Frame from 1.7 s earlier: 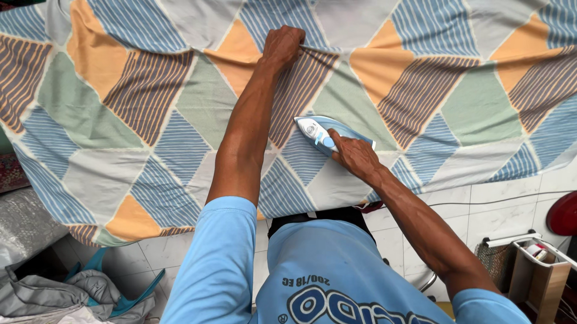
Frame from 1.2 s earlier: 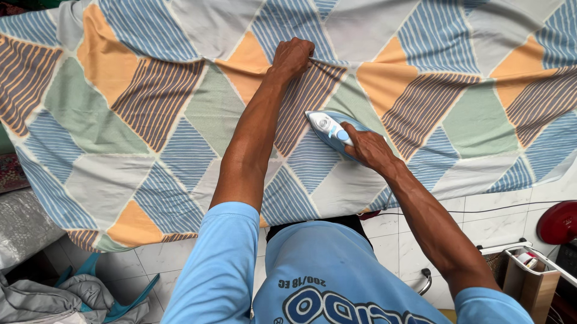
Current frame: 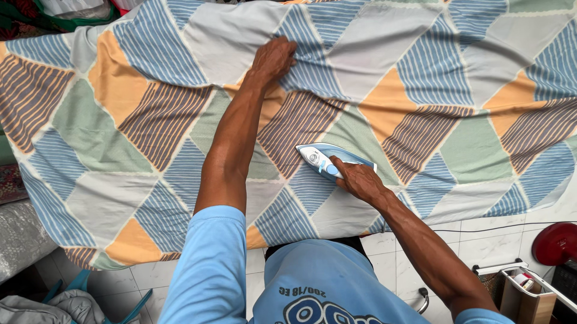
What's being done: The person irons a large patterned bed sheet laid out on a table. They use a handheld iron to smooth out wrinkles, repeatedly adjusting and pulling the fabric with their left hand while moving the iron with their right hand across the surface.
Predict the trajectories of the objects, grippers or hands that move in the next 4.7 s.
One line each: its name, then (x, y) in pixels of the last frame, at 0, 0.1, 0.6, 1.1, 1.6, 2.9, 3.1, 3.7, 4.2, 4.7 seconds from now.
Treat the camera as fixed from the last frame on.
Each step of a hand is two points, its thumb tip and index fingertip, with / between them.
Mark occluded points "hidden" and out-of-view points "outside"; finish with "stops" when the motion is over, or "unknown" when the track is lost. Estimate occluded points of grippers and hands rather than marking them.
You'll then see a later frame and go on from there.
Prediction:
blue and white iron: (334, 162) (332, 162) (315, 163) (305, 168) (289, 155) (314, 188) (307, 187) (284, 185) (276, 155) (254, 171)
geometric patterned bed sheet: (296, 129) (296, 125) (297, 122) (298, 119) (302, 121) (325, 133) (328, 131) (329, 135) (332, 132) (318, 134)
left hand: (295, 59)/(289, 57) (293, 49)/(289, 44) (289, 43)/(286, 37) (257, 76)/(248, 50) (243, 66)/(237, 61) (262, 190)/(231, 166) (258, 192)/(226, 168) (236, 198)/(200, 178) (231, 194)/(198, 176) (192, 144)/(187, 128)
right hand: (339, 180)/(332, 158) (338, 180)/(330, 159) (314, 183)/(308, 165) (308, 189)/(298, 168) (291, 171)/(285, 148) (320, 201)/(312, 181) (314, 200)/(304, 181) (293, 195)/(282, 177) (284, 163)/(278, 150) (260, 182)/(254, 169)

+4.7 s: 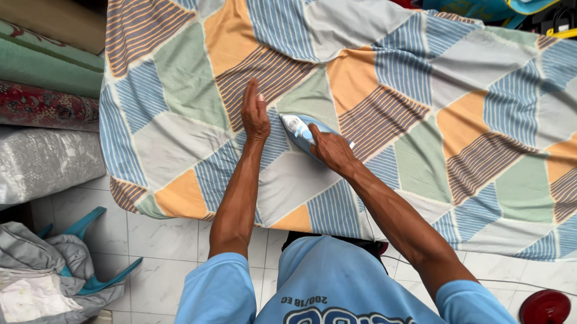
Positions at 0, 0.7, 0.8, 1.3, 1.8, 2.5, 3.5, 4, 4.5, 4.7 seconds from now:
blue and white iron: (311, 136) (388, 153) (402, 157) (405, 179) (418, 199) (430, 205) (368, 114) (343, 114) (313, 109) (310, 112)
geometric patterned bed sheet: (379, 121) (379, 121) (379, 121) (379, 121) (379, 121) (379, 121) (375, 106) (380, 102) (370, 113) (370, 114)
left hand: (261, 95)/(258, 81) (298, 121)/(288, 97) (299, 119)/(289, 96) (358, 138)/(354, 114) (384, 160)/(381, 135) (353, 206)/(345, 184) (232, 201)/(232, 208) (233, 205)/(235, 214) stops
right hand: (314, 147)/(312, 133) (394, 165)/(403, 146) (406, 165)/(415, 149) (407, 194)/(417, 176) (420, 210)/(425, 193) (432, 218)/(438, 202) (373, 118)/(377, 104) (353, 121)/(350, 106) (321, 111)/(316, 98) (317, 116)/(311, 100)

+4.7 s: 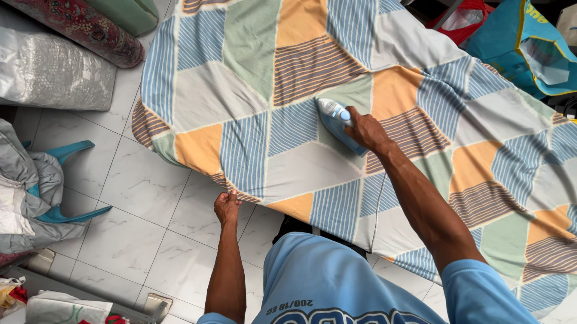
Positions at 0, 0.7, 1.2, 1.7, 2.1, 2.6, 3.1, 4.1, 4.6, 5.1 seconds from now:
blue and white iron: (343, 123) (351, 165) (403, 226) (422, 257) (405, 257) (437, 293) (462, 288) (468, 270) (449, 280) (457, 286)
geometric patterned bed sheet: (403, 140) (415, 155) (431, 191) (431, 191) (431, 191) (431, 191) (454, 156) (467, 167) (391, 154) (380, 163)
left hand: (234, 190)/(234, 199) (252, 197)/(237, 191) (335, 236)/(332, 215) (337, 238)/(333, 215) (341, 236)/(336, 213) (391, 223)/(391, 203) (470, 177)/(481, 164) (483, 168)/(489, 161) (325, 247)/(318, 250) (339, 235)/(337, 240)
right hand: (348, 129)/(347, 113) (354, 173)/(361, 158) (403, 232)/(418, 221) (424, 261)/(438, 253) (407, 262)/(419, 254) (438, 303)/(446, 286) (456, 303)/(460, 282) (462, 282)/(463, 262) (445, 296)/(444, 279) (463, 297)/(460, 279)

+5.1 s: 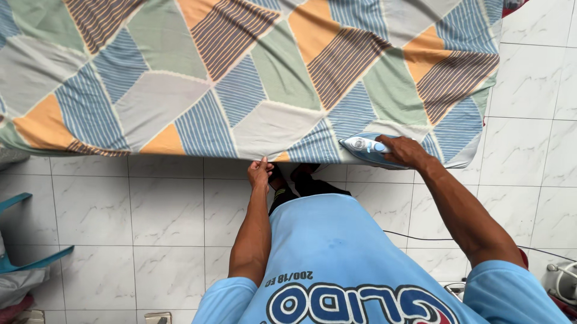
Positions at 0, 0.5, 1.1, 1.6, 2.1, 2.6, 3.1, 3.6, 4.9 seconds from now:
blue and white iron: (375, 149) (351, 151) (376, 137) (377, 118) (372, 114) (351, 112) (331, 116) (302, 122) (280, 121)
geometric patterned bed sheet: (230, 36) (229, 34) (258, 28) (248, 29) (245, 28) (240, 24) (240, 17) (232, 23) (243, 17)
left hand: (266, 155)/(267, 162) (288, 155)/(288, 157) (332, 150)/(333, 157) (338, 150)/(340, 156) (341, 145)/(341, 151) (299, 131)/(303, 139) (299, 136)/(298, 140) (292, 139)/(288, 143) (261, 135)/(265, 137)
right hand: (383, 156)/(376, 142) (357, 154)/(350, 142) (386, 138)/(382, 125) (382, 118)/(384, 102) (378, 115)/(373, 99) (359, 113)/(351, 98) (340, 117)/(329, 105) (311, 123)/(301, 112) (289, 122)/(280, 111)

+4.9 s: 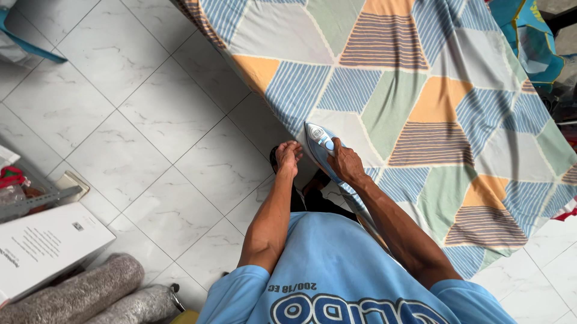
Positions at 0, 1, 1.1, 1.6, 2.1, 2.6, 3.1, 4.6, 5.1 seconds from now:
blue and white iron: (325, 149) (329, 143) (324, 141) (308, 125) (332, 146) (319, 136) (366, 168) (362, 197) (350, 192)
geometric patterned bed sheet: (385, 41) (386, 47) (385, 45) (389, 47) (397, 49) (399, 54) (397, 59) (345, 55) (360, 38)
left hand: (294, 136)/(293, 139) (295, 132)/(292, 133) (295, 131)/(291, 133) (292, 130)/(287, 132) (281, 107)/(278, 110) (271, 108)/(267, 110) (332, 155)/(331, 127) (404, 128)/(408, 125) (408, 155)/(419, 147)
right hand: (332, 158)/(333, 142) (333, 149)/(338, 134) (330, 149)/(334, 133) (314, 132)/(317, 117) (338, 155)/(343, 138) (325, 144)/(329, 132) (367, 178)/(378, 168) (354, 206)/(366, 196) (339, 199)/(355, 191)

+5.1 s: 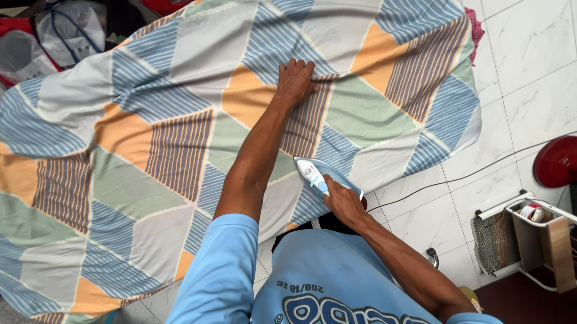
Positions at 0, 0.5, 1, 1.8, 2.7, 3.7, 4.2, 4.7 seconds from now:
blue and white iron: (325, 181) (332, 180) (342, 169) (319, 152) (296, 134) (278, 143) (284, 145) (263, 168)
geometric patterned bed sheet: (180, 153) (168, 155) (173, 155) (186, 158) (192, 143) (213, 142) (209, 143) (207, 148)
left hand: (316, 90)/(310, 74) (308, 76)/(303, 75) (275, 94)/(269, 74) (256, 82)/(253, 81) (213, 39)/(207, 33) (197, 92)/(193, 92) (234, 166)/(212, 153) (208, 201)/(186, 192)
right hand: (326, 196)/(326, 176) (334, 193)/(338, 172) (347, 184)/(347, 165) (330, 163)/(325, 145) (307, 145)/(298, 129) (289, 152)/(278, 137) (300, 152)/(289, 137) (276, 174)/(265, 160)

